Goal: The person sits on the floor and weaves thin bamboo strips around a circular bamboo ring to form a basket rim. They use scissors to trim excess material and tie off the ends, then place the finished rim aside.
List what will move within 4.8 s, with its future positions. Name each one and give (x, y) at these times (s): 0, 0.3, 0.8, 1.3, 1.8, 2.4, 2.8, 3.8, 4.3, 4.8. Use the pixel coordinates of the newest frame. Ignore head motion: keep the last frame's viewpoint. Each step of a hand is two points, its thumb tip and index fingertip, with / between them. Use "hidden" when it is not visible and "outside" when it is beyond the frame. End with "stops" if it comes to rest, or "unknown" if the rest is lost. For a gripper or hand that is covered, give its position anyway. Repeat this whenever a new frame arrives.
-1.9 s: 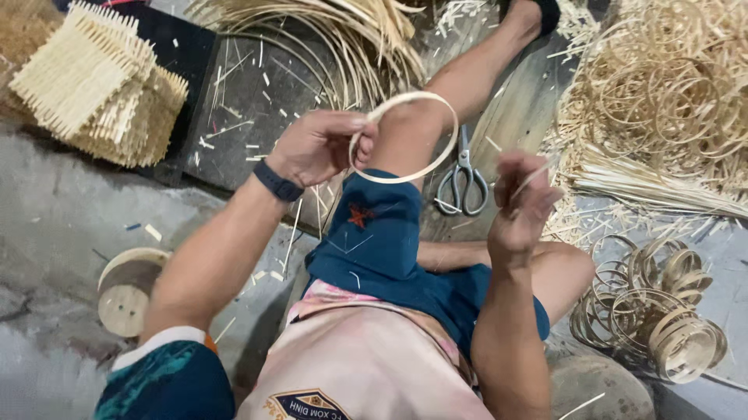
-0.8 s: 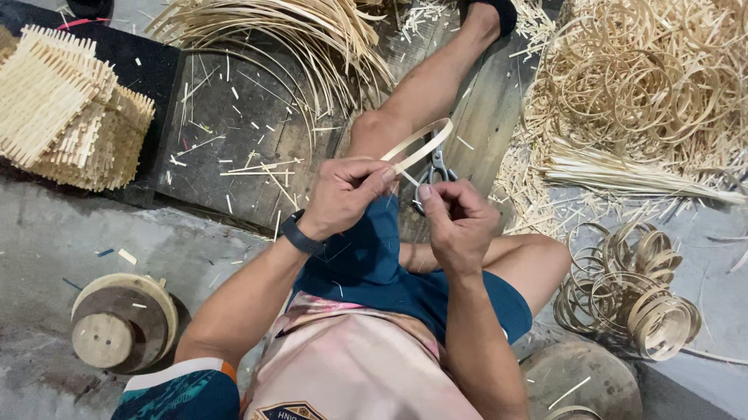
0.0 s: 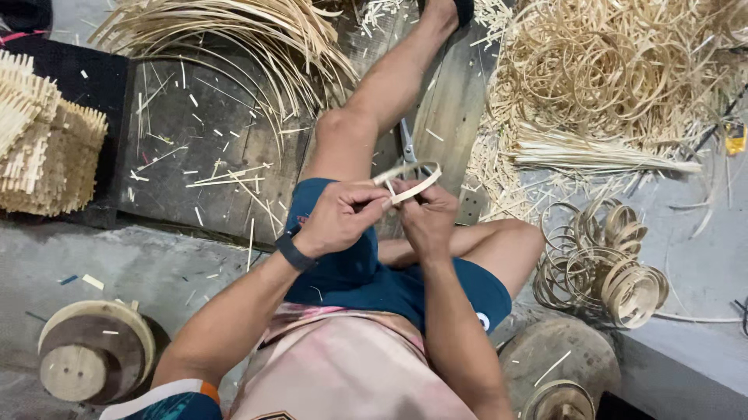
bamboo ring: (406, 183) (391, 171) (453, 211) (407, 173) (446, 204) (411, 166) (456, 232) (391, 187) (397, 256) (397, 260)
thin bamboo binding strip: (390, 188) (393, 187) (418, 216) (345, 200) (421, 209) (360, 190) (411, 170) (401, 203) (446, 192) (417, 205)
left hand: (386, 201)/(394, 199) (389, 213)/(390, 209) (415, 231)/(418, 244) (395, 217)/(404, 206) (407, 223)/(417, 230) (392, 215)/(403, 210) (417, 235)/(418, 247) (384, 165)/(384, 164) (394, 207)/(405, 202) (409, 219)/(417, 208)
right hand: (399, 184)/(402, 178) (401, 198)/(403, 187) (427, 182)/(411, 179) (413, 211)/(414, 202) (438, 187)/(420, 189) (414, 215)/(414, 204) (408, 177)/(407, 184) (473, 250)/(471, 219) (423, 196)/(417, 196) (422, 191)/(423, 189)

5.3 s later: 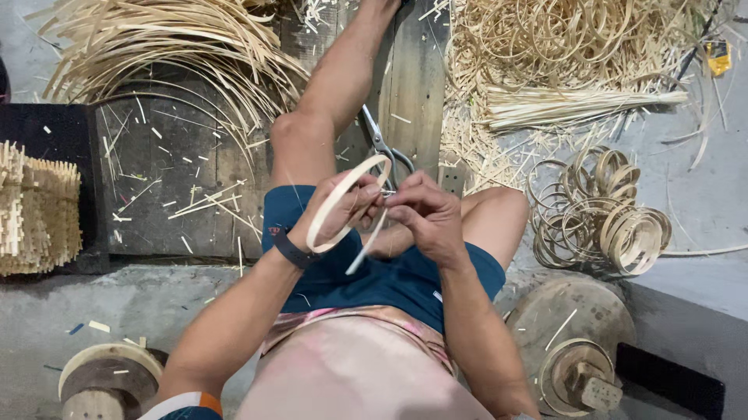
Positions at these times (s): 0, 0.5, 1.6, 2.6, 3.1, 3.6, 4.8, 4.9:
bamboo ring: (348, 203) (362, 216) (377, 242) (362, 186) (364, 160) (396, 161) (378, 282) (379, 285)
thin bamboo binding strip: (369, 239) (390, 192) (343, 185) (355, 229) (455, 223) (414, 250) (359, 267) (359, 266)
left hand: (374, 189)/(380, 189) (375, 193)/(375, 192) (379, 192)/(365, 200) (347, 206)/(348, 195) (376, 227)/(384, 211) (411, 234)/(420, 217) (359, 207)/(370, 247) (363, 207)/(370, 250)
right hand: (392, 209)/(391, 199) (395, 190)/(398, 184) (391, 203)/(389, 192) (356, 263)/(378, 273) (447, 256)/(448, 272) (435, 271)/(438, 281) (366, 257)/(364, 244) (370, 256)/(369, 242)

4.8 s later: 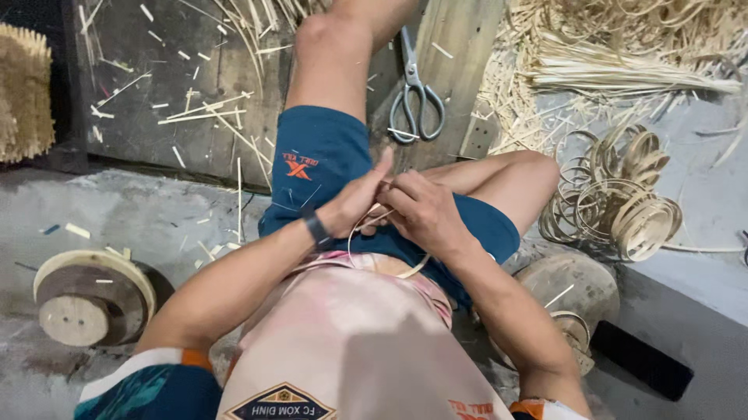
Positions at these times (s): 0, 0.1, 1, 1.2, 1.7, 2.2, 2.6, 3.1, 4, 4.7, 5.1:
bamboo ring: (392, 239) (392, 242) (394, 226) (391, 223) (392, 225) (394, 207) (401, 198) (408, 187) hidden hidden hidden
thin bamboo binding strip: (374, 219) (373, 219) (430, 185) (434, 180) (432, 179) (452, 166) (470, 163) hidden hidden hidden hidden
flat bamboo rim strip: hidden hidden hidden hidden hidden hidden hidden hidden hidden (396, 134) (370, 218)
left hand: (383, 153)/(386, 200) (387, 153)/(385, 203) (394, 177)/(374, 197) (394, 174)/(374, 194) (401, 175)/(379, 193) (401, 161)/(378, 178) (394, 148)/(378, 167) (386, 133)/(387, 147) outside/(299, 1) (313, 174)/(316, 171) (253, 169)/(261, 164)
right hand: (384, 210)/(386, 196) (387, 209)/(390, 194) (416, 178)/(430, 203) (419, 176)/(432, 206) (418, 178)/(426, 204) (434, 170)/(441, 197) (449, 164)/(441, 196) (450, 171)/(442, 177) (433, 200)/(424, 201) (481, 166)/(445, 158) (498, 144)/(510, 122)

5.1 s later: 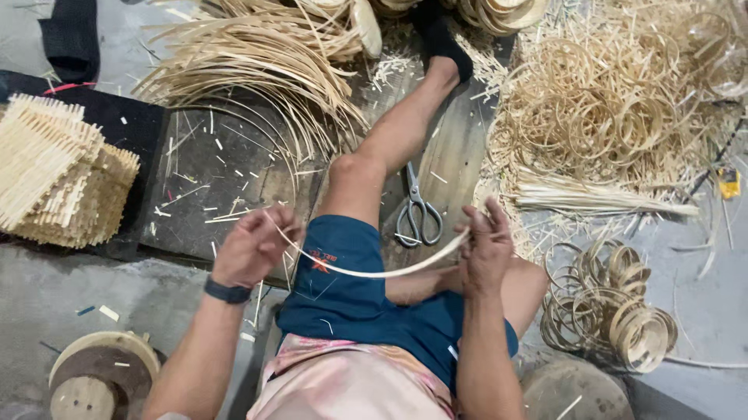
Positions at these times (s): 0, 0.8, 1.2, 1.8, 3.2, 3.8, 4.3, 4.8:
thin bamboo binding strip: hidden (372, 272) (391, 247) (402, 254) (402, 241) (399, 227) (393, 234) (395, 218)
flat bamboo rim strip: (372, 274) (355, 236) (364, 242) (379, 241) (394, 197) (399, 201) (403, 209) (390, 210)
left hand: (281, 227)/(288, 224) (361, 227)/(350, 241) (365, 239)/(359, 246) (367, 238)/(365, 245) (375, 214)/(379, 224) (385, 226)/(390, 226) (384, 229)/(387, 235) (387, 234)/(393, 229)
right hand: (477, 217)/(486, 201) (378, 250)/(357, 236) (371, 245)/(375, 229) (378, 252)/(389, 225) (430, 263)/(428, 260) (405, 234)/(406, 232) (402, 235)/(401, 235) (416, 232)/(421, 218)

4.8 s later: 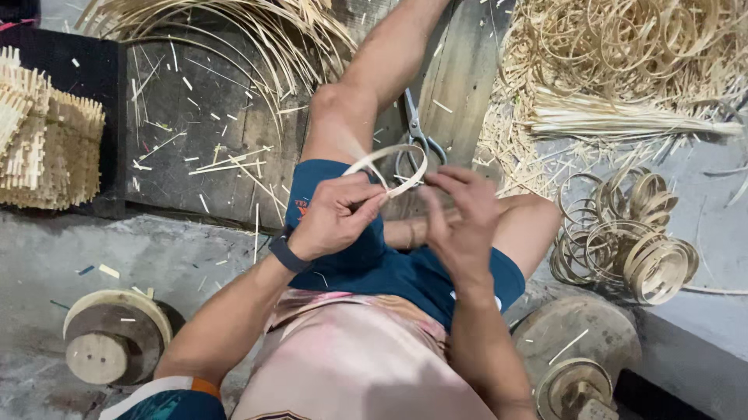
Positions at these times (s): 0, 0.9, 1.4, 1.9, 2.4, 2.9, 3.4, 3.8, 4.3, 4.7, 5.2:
thin bamboo binding strip: (392, 181) (397, 193) (400, 200) (396, 200) (392, 199) (391, 177) (388, 198) (397, 190) (276, 276) (288, 285) (293, 293)
flat bamboo rim strip: (386, 171) (436, 212) (394, 156) (445, 203) (405, 168) (345, 191) (374, 238) (357, 199) (366, 210) (372, 221) (377, 231)
left hand: (383, 200)/(390, 193) (399, 220)/(406, 227) (389, 196)/(395, 194) (406, 219)/(415, 223) (381, 196)/(391, 179) (370, 169)/(369, 165) (378, 204)/(383, 198) (378, 186)/(388, 185) (388, 192)/(392, 195) (387, 186)/(395, 192) (388, 188)/(393, 203)
right hand: (416, 196)/(421, 180) (401, 176)/(394, 193) (400, 220)/(398, 218) (422, 174)/(405, 190) (392, 217)/(393, 212) (407, 202)/(411, 185) (392, 187)/(393, 188) (412, 189)/(405, 180) (402, 198)/(402, 194) (399, 198)/(400, 194) (401, 204)/(403, 200)

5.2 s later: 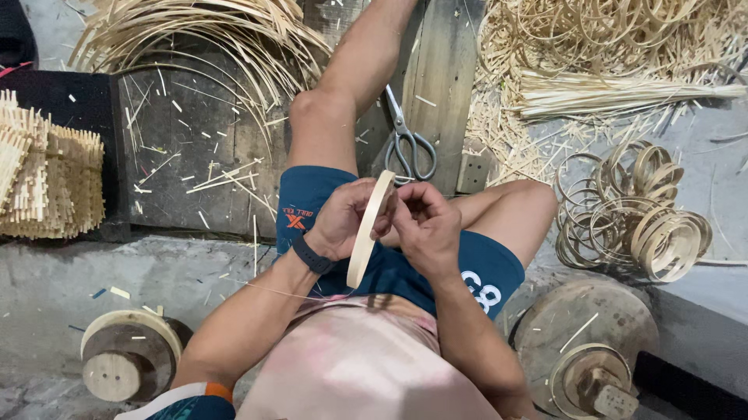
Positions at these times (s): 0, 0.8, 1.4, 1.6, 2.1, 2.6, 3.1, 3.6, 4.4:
flat bamboo rim strip: (370, 229) (379, 236) (387, 242) (389, 244) (374, 224) (386, 163) (367, 175) (370, 173) (375, 168)
left hand: (379, 185)/(385, 199) (384, 193)/(385, 199) (393, 195)/(392, 206) (398, 196)/(404, 212) (390, 182)/(408, 194) (362, 176)/(359, 163) (364, 206)/(367, 184) (366, 204)/(368, 184) (366, 199)/(367, 181)
right hand: (393, 200)/(395, 195) (401, 207)/(403, 203) (406, 207)/(411, 206) (409, 207)/(416, 201) (413, 200)/(421, 189) (436, 195)/(426, 191) (386, 192)/(383, 202) (393, 188)/(383, 205) (383, 195)/(379, 204)

